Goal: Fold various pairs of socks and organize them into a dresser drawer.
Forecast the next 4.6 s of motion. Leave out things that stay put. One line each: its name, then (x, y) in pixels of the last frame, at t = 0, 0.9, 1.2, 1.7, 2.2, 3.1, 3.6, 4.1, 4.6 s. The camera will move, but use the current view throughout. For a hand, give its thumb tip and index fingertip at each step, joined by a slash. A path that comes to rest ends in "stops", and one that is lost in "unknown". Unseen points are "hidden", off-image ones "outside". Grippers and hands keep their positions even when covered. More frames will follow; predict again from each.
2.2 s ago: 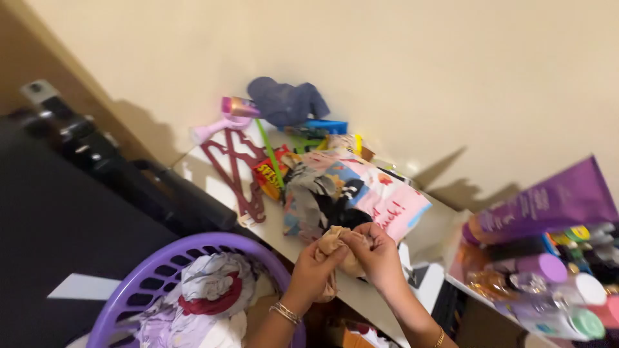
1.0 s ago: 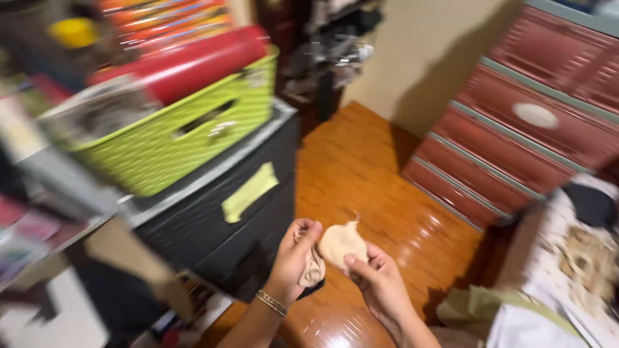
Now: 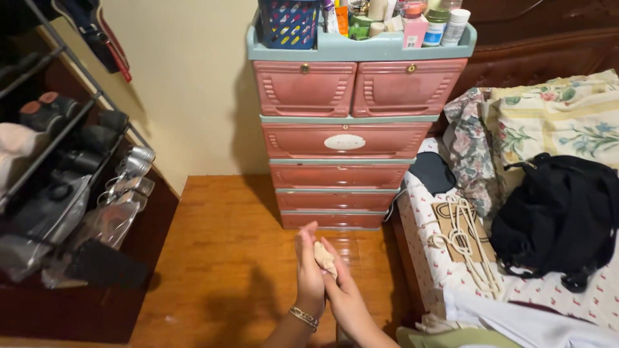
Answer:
beige socks: (324, 258) (367, 117) (365, 111) (369, 77) (290, 58) (285, 60) hidden hidden hidden
small pink dresser drawer: (305, 89) (305, 89) (300, 90) (303, 125) (315, 155) (321, 158) (294, 70) (294, 78) (293, 67)
left hand: (301, 236)/(316, 225) (298, 105)/(301, 110) (301, 104)/(306, 110) (301, 144)/(301, 148) (314, 169)/(308, 170) (317, 171)/(313, 165) (295, 97)/(305, 99) (296, 110)/(302, 114) (300, 104)/(308, 110)
right hand: (322, 271)/(323, 242) (367, 118)/(364, 114) (367, 113)/(364, 111) (383, 78)/(377, 72) (301, 71)/(291, 63) (284, 97)/(275, 76) (301, 94)/(295, 69) (287, 73)/(294, 52) (293, 54)/(292, 46)

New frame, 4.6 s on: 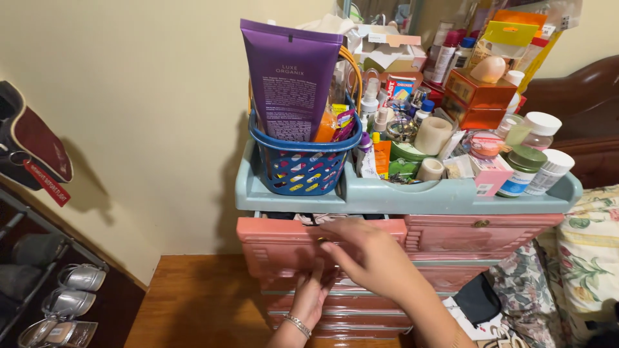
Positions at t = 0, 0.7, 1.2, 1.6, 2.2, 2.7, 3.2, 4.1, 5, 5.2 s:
small pink dresser drawer: (319, 246) (341, 242) hidden hidden hidden hidden hidden hidden hidden hidden
left hand: (319, 257)/(328, 258) (293, 291)/(296, 288) unknown
right hand: (326, 251)/(322, 229) (338, 306)/(327, 304) outside unknown

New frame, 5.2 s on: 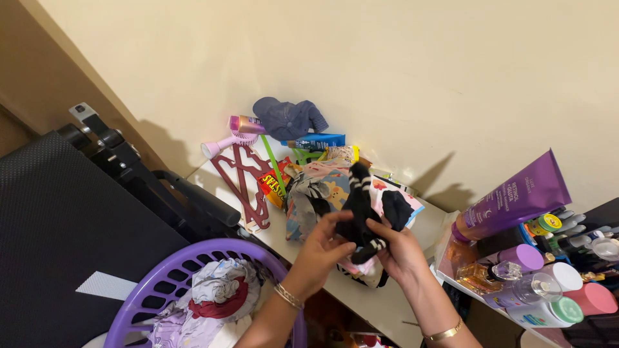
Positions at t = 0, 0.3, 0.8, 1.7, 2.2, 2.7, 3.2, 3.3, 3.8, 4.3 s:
black socks with white stripes: (368, 220) (363, 231) (346, 242) (352, 248) (342, 249) (338, 238) (354, 212) (375, 188) (383, 230) outside
left hand: (351, 245)/(352, 220) (339, 238)/(339, 227) (303, 232)/(304, 223) (348, 244)/(353, 242) (334, 229)/(339, 227) (338, 223)/(337, 227) (351, 235)/(346, 224) (337, 226)/(334, 214) (364, 250)/(359, 237) outside
right hand: (370, 223)/(369, 211) (359, 239)/(361, 222) (359, 252)/(359, 235) (361, 273)/(354, 256) (361, 272)/(349, 252) (340, 267)/(340, 257) (352, 236)/(356, 225) (365, 211)/(371, 200) (390, 238)/(391, 247) outside

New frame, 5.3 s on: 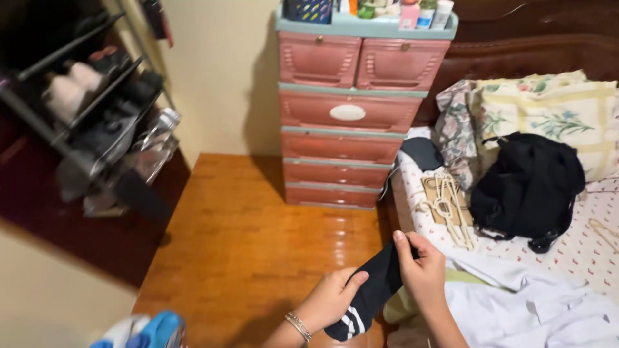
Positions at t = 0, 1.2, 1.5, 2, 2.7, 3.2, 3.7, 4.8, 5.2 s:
black socks with white stripes: (370, 288) (281, 81) (272, 31) (312, 47) hidden hidden hidden hidden hidden
small pink dresser drawer: (318, 61) (319, 67) (319, 74) (318, 81) (319, 55) (316, 51) (316, 51) hidden hidden
left hand: (366, 280)/(355, 288) (282, 80)/(285, 82) (283, 38)/(279, 32) (315, 51)/(315, 51) (314, 36)/(316, 37) (310, 61)/(311, 62) (279, 114)/(275, 115) outside unknown
right hand: (395, 237)/(398, 253) (320, 90)/(318, 89) (322, 102)/(316, 100) (323, 108)/(322, 104) (330, 81)/(324, 90) (326, 67)/(318, 79) (266, 121)/(263, 125) outside unknown

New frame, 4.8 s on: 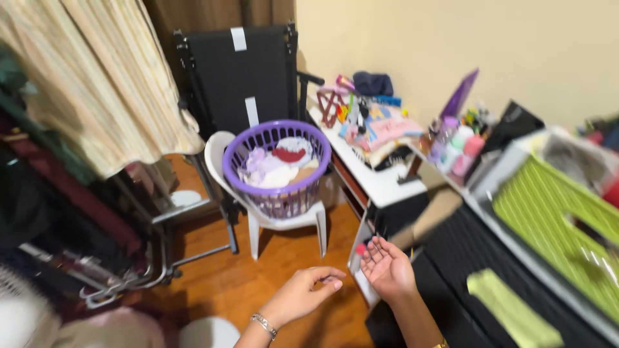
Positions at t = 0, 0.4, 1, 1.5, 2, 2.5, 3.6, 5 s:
white, gray and black socks: (356, 124) (356, 124) (356, 124) (363, 123) (396, 128) (397, 130) (370, 102) (345, 90)
gray socks with black stripes: hidden hidden (358, 89) (361, 109) (374, 102) (386, 100) (389, 118) (389, 118)
left hand: (340, 285)/(343, 277) (329, 183)/(332, 183) (336, 124)/(339, 125) (359, 117)/(351, 116) (370, 101)/(367, 95) (386, 89)/(385, 79) (370, 96)/(370, 99) (340, 87)/(344, 78)
right hand: (383, 239)/(377, 240) (360, 165)/(355, 166) (361, 118)/(366, 117) (362, 117)/(371, 113) (404, 116)/(398, 115) (408, 115)/(402, 115) (390, 90)/(369, 94) (334, 89)/(344, 69)

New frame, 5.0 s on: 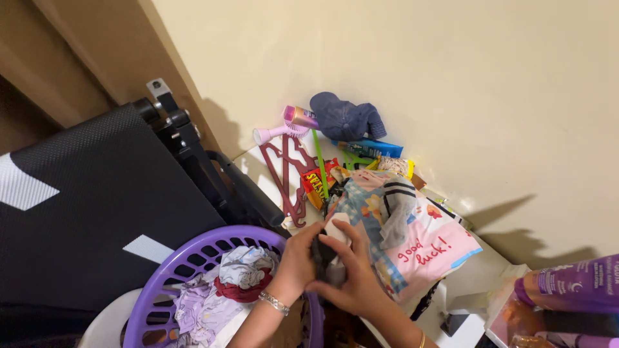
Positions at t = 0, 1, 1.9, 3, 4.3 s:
white, gray and black socks: (332, 249) (333, 275) (328, 269) outside hidden
left hand: (318, 246)/(323, 224) (336, 262)/(335, 252) (324, 239)/(324, 231) outside unknown
right hand: (314, 287)/(329, 238) (350, 271)/(345, 250) (333, 285)/(338, 244) outside unknown

